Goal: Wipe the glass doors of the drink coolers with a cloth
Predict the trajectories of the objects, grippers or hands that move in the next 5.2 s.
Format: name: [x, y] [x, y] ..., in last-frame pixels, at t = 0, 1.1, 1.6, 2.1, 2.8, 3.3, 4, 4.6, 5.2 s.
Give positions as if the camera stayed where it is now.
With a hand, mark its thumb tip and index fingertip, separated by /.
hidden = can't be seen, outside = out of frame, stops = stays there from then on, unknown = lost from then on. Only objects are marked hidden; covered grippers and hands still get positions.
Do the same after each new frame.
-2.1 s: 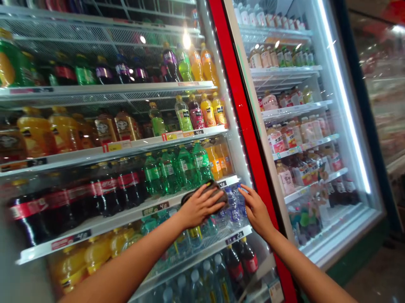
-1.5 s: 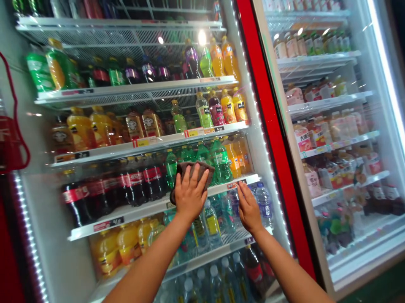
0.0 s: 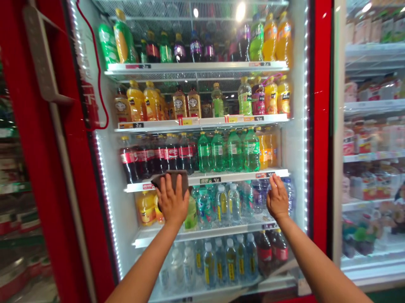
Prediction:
dark gray cleaning cloth: [171, 183] [175, 202] [159, 198] [143, 195] [120, 181] [101, 177] [98, 215] [107, 238] [116, 226]
left hand: [191, 192]/[187, 177] [183, 212]/[189, 196] [168, 207]/[170, 189] [152, 204]/[152, 185] [137, 195]/[132, 176] [118, 190]/[113, 170] [112, 215]/[104, 200] [122, 238]/[114, 222] [127, 233]/[126, 216]
right hand: [270, 191]/[271, 177] [219, 199]/[204, 182] [219, 198]/[204, 184] [192, 202]/[181, 191] [169, 199]/[158, 189] [170, 200]/[156, 189] [169, 200]/[152, 190] [169, 205]/[155, 192] [169, 203]/[151, 192]

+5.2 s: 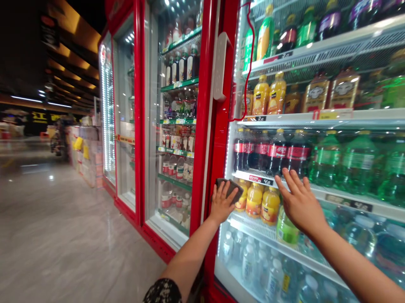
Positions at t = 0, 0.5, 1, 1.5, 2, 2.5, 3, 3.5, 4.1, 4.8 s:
dark gray cleaning cloth: [228, 191] [237, 185] [253, 182] [267, 195] [287, 196] [352, 205] outside outside outside outside
left hand: [234, 201]/[237, 187] [246, 196]/[248, 180] [261, 195]/[269, 179] [277, 210]/[290, 196] [298, 215]/[319, 201] [367, 226]/[363, 196] [342, 237]/[362, 216] [359, 225]/[376, 203] [355, 222]/[374, 203] [358, 220]/[379, 203]
right hand: [285, 195]/[275, 176] [286, 192]/[274, 175] [319, 205]/[300, 186] [369, 241]/[342, 210] outside/[376, 216] outside/[404, 226] [375, 243]/[367, 218] outside outside outside

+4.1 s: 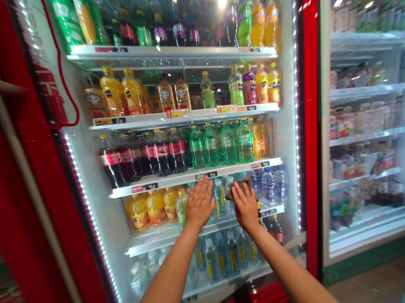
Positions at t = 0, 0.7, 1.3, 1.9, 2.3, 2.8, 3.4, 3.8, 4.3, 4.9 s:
dark gray cleaning cloth: [241, 190] [263, 171] [284, 174] [300, 177] [308, 181] [310, 189] [310, 184] [298, 186] [290, 184] [278, 181]
right hand: [241, 200]/[235, 185] [259, 184]/[256, 171] [278, 182]/[279, 166] [293, 183]/[298, 166] [301, 185]/[307, 170] [303, 189]/[312, 175] [298, 185]/[311, 175] [288, 192]/[291, 177] [280, 192]/[282, 178] [271, 191]/[273, 177]

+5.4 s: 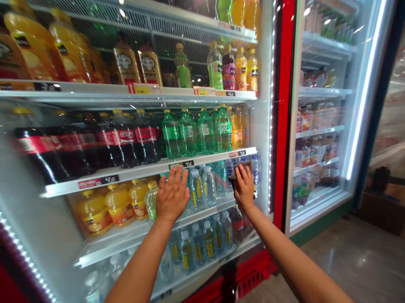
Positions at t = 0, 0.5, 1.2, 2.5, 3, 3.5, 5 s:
dark gray cleaning cloth: [242, 174] [230, 178] [210, 186] [196, 191] [189, 194] [169, 190] [102, 207]
left hand: [187, 187]/[187, 171] [186, 189]/[186, 172] [187, 191]/[186, 174] [158, 231]/[152, 205] [159, 232]/[153, 208] [116, 260]/[92, 237] [98, 274]/[70, 250]
right hand: [235, 184]/[235, 170] [224, 185]/[227, 172] [209, 196]/[199, 189] [193, 203]/[176, 197] [186, 206]/[167, 202] [167, 206]/[147, 198] [107, 224]/[68, 227]

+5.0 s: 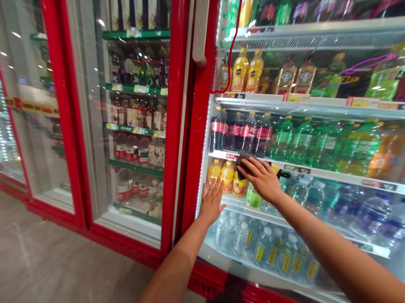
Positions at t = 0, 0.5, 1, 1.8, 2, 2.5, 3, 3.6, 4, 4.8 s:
dark gray cleaning cloth: [251, 166] [234, 178] [219, 171] [203, 159] [199, 168] [197, 188] [198, 205] [210, 206] [217, 215] [256, 209]
left hand: [225, 204]/[223, 181] [202, 205]/[202, 185] [204, 204]/[202, 186] [197, 206]/[193, 187] [196, 209]/[192, 190] [194, 215]/[187, 198] [194, 233]/[190, 214] [197, 228]/[195, 207] [204, 223]/[201, 203] [220, 217]/[223, 199]
right hand: [247, 177]/[235, 168] [231, 190]/[220, 183] [217, 184]/[207, 177] [201, 170]/[191, 164] [198, 179]/[187, 173] [195, 200]/[185, 194] [194, 216]/[186, 211] [206, 217]/[198, 210] [213, 225]/[205, 220] [250, 218]/[241, 205]

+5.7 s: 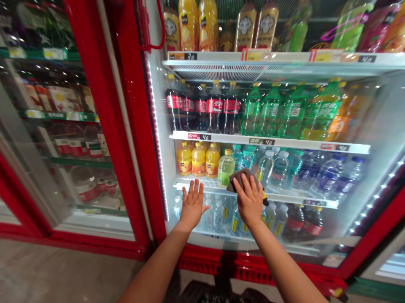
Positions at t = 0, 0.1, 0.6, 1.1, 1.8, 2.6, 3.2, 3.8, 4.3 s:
dark gray cleaning cloth: [244, 183] [247, 193] [257, 199] [270, 203] [295, 192] [299, 203] [329, 203] [358, 221] [352, 231]
left hand: [208, 205]/[202, 183] [208, 205]/[203, 183] [208, 205]/[202, 182] [229, 207]/[230, 187] [259, 200]/[263, 185] [261, 199]/[264, 184] stops
right hand: [239, 195]/[232, 182] [241, 202]/[235, 188] [252, 204]/[247, 192] [265, 211]/[260, 198] [286, 204]/[285, 189] [291, 208]/[298, 195] [322, 210]/[338, 197] [347, 220]/[376, 214] [359, 222]/[387, 221]

